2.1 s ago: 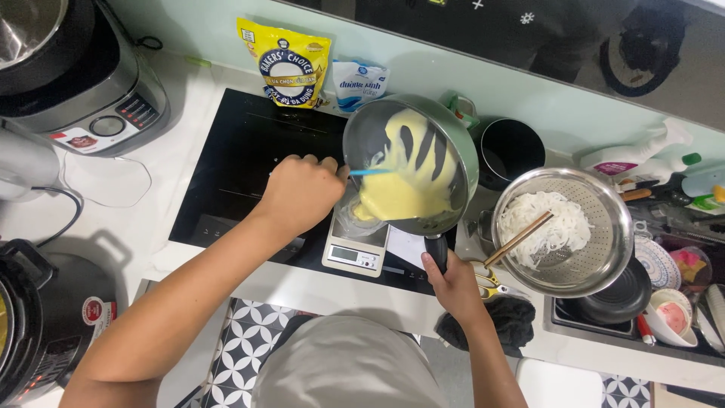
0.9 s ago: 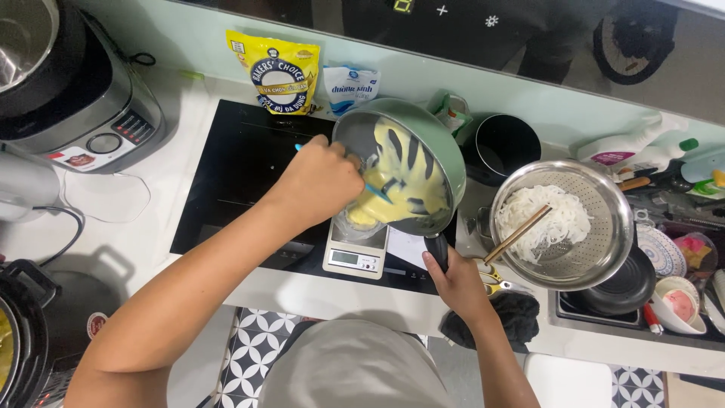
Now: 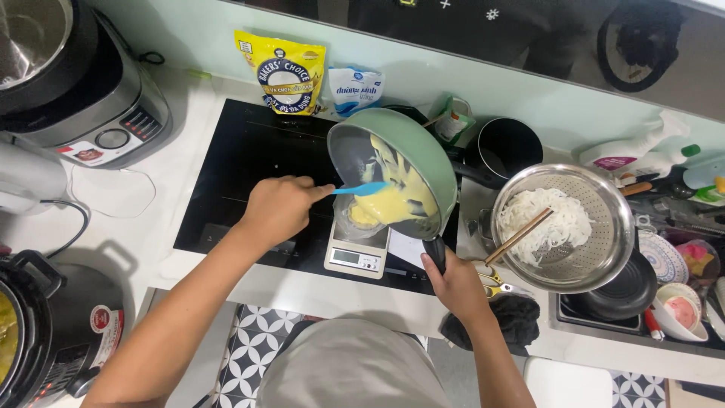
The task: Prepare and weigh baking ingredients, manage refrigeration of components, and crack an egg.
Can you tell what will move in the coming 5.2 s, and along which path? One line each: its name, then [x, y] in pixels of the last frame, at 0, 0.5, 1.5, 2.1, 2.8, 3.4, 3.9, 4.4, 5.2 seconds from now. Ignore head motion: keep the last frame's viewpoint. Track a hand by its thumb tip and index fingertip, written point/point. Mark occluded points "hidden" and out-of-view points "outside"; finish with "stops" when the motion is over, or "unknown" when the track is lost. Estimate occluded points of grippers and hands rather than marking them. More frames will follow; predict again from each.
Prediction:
green frying pan: [393, 172] [385, 174] [384, 174] [384, 174] [398, 167] [383, 160] [402, 146] [413, 142] [418, 141]
blue silicone spatula: [333, 192] [352, 184] [342, 203] [321, 183] [335, 219] [318, 213] [355, 147] [374, 86] [400, 125]
left hand: [302, 207]/[330, 188] [339, 196]/[336, 194] [313, 219]/[342, 200] [297, 197]/[322, 181] [316, 226]/[327, 215] [301, 229]/[318, 209] [347, 166]/[361, 134] [371, 125]/[362, 118] [410, 160]/[401, 156]
right hand: [424, 258]/[433, 256] [422, 257]/[433, 257] [424, 253]/[436, 252] [426, 253]/[439, 253] [432, 248]/[442, 248] [429, 245]/[446, 247] [422, 235]/[432, 248] [427, 237]/[436, 253] [433, 235]/[438, 252]

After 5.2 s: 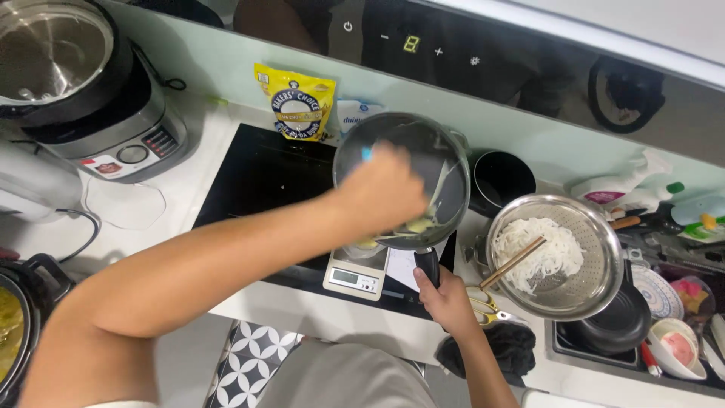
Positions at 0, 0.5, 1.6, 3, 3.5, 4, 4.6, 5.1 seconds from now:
green frying pan: [402, 181] [405, 185] [393, 194] [375, 199] [370, 205] [372, 204] [373, 199] [395, 183]
blue silicone spatula: [383, 170] [392, 142] [336, 185] [331, 224] [336, 217] [308, 212] [330, 235] [327, 238]
left hand: [393, 201]/[384, 198] [390, 185]/[387, 179] [326, 203]/[335, 179] [310, 240]/[322, 225] [331, 226]/[331, 218] [294, 225]/[312, 205] [319, 241]/[322, 241] [306, 243]/[308, 245]
right hand: [417, 271]/[422, 288] [415, 272]/[423, 289] [419, 278]/[427, 287] [413, 277]/[422, 272] [409, 276]/[422, 273] [412, 276]/[421, 270] [411, 272]/[421, 266] [430, 264]/[443, 260]

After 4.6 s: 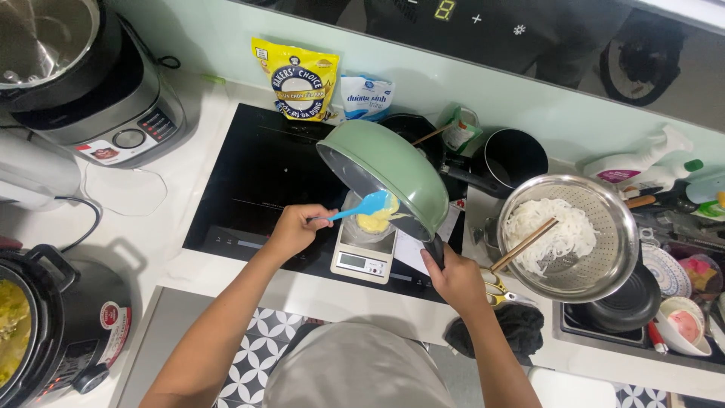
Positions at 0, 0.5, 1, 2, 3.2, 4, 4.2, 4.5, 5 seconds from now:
green frying pan: [385, 178] [409, 161] [377, 162] [414, 143] [426, 146] [412, 164] [412, 158] [412, 156] [398, 157]
blue silicone spatula: [340, 214] [338, 217] [331, 207] [349, 205] [383, 129] [386, 144] [338, 124] [373, 139] [382, 175]
left hand: [328, 220]/[332, 220] [316, 222]/[317, 224] [318, 218]/[327, 212] [334, 228]/[342, 202] [386, 180]/[389, 175] [378, 179]/[375, 177] [354, 123]/[344, 137] [396, 151]/[384, 159] [384, 199]/[380, 191]
right hand: [423, 253]/[433, 247] [443, 246]/[457, 243] [422, 239]/[439, 246] [426, 238]/[434, 252] [431, 238]/[438, 254] [432, 250]/[441, 266] [428, 251]/[437, 265] [429, 247]/[440, 261] [428, 246]/[442, 255]

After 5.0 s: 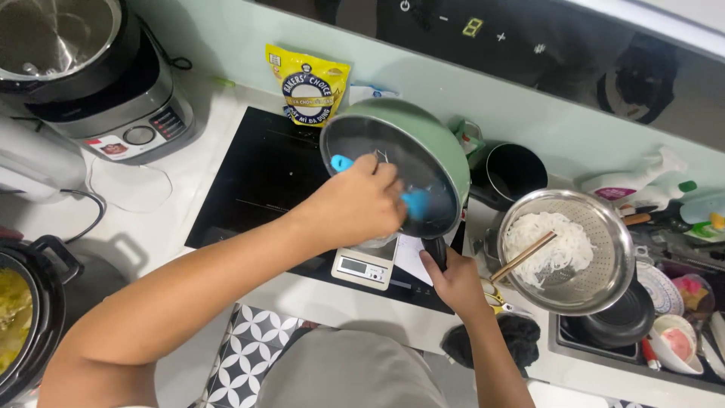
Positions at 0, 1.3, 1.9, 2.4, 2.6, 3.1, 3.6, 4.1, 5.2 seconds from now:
green frying pan: [395, 168] [407, 154] [403, 151] [407, 152] [408, 152] [385, 156] [402, 153] [401, 160] [383, 166]
blue silicone spatula: [382, 186] [343, 225] [336, 215] [340, 234] [338, 234] [355, 222] [341, 238] [344, 228] [361, 234]
left hand: [384, 209]/[379, 201] [324, 234]/[326, 234] [311, 232]/[325, 219] [320, 261]/[333, 237] [313, 261]/[328, 234] [332, 241]/[334, 239] [321, 256]/[327, 247] [321, 248]/[330, 236] [341, 251]/[339, 254]
right hand: [424, 255]/[437, 265] [434, 243]/[444, 245] [420, 242]/[429, 250] [415, 245]/[421, 258] [417, 245]/[424, 259] [413, 246]/[427, 255] [419, 243]/[430, 252] [421, 247]/[433, 254] [417, 253]/[430, 257]

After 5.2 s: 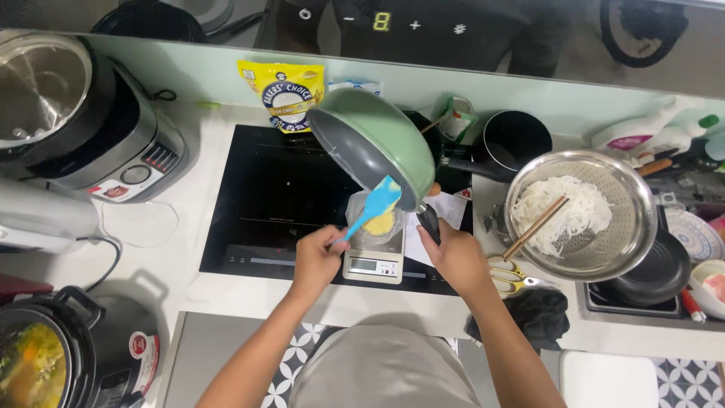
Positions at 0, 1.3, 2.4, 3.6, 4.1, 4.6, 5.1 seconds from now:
green frying pan: [372, 147] [524, 120] outside outside outside stops
blue silicone spatula: [361, 221] [426, 142] outside [694, 220] [695, 213] stops
clear plastic piping bag: [377, 220] [377, 220] [377, 220] [377, 220] [377, 220] [352, 200] [366, 200]
left hand: [345, 241]/[343, 245] [411, 176]/[416, 165] outside [516, 407]/[529, 392] [361, 260]/[364, 252] [350, 229]/[349, 231] [347, 217]/[343, 209]
right hand: [420, 231]/[436, 233] [456, 222]/[450, 240] outside [723, 299]/[720, 310] [440, 233]/[443, 220] [370, 177]/[370, 176] [425, 178]/[418, 176]

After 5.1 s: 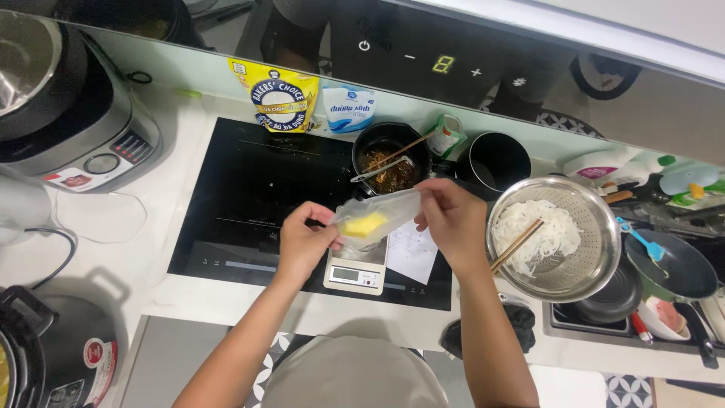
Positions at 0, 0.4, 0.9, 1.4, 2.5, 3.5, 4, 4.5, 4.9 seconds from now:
clear plastic piping bag: [374, 219] [368, 275] [384, 295] [407, 260] [444, 350] outside outside outside outside
left hand: [336, 225]/[332, 217] [365, 298]/[347, 246] [373, 270]/[367, 260] [360, 213]/[352, 204] [413, 318]/[430, 274] [316, 303]/[328, 294] [392, 383]/[416, 365] outside outside
right hand: [424, 194]/[417, 190] [450, 207]/[435, 201] [380, 238]/[369, 211] [398, 197]/[403, 191] [452, 213]/[430, 241] [359, 327]/[356, 330] [443, 399]/[432, 399] outside outside

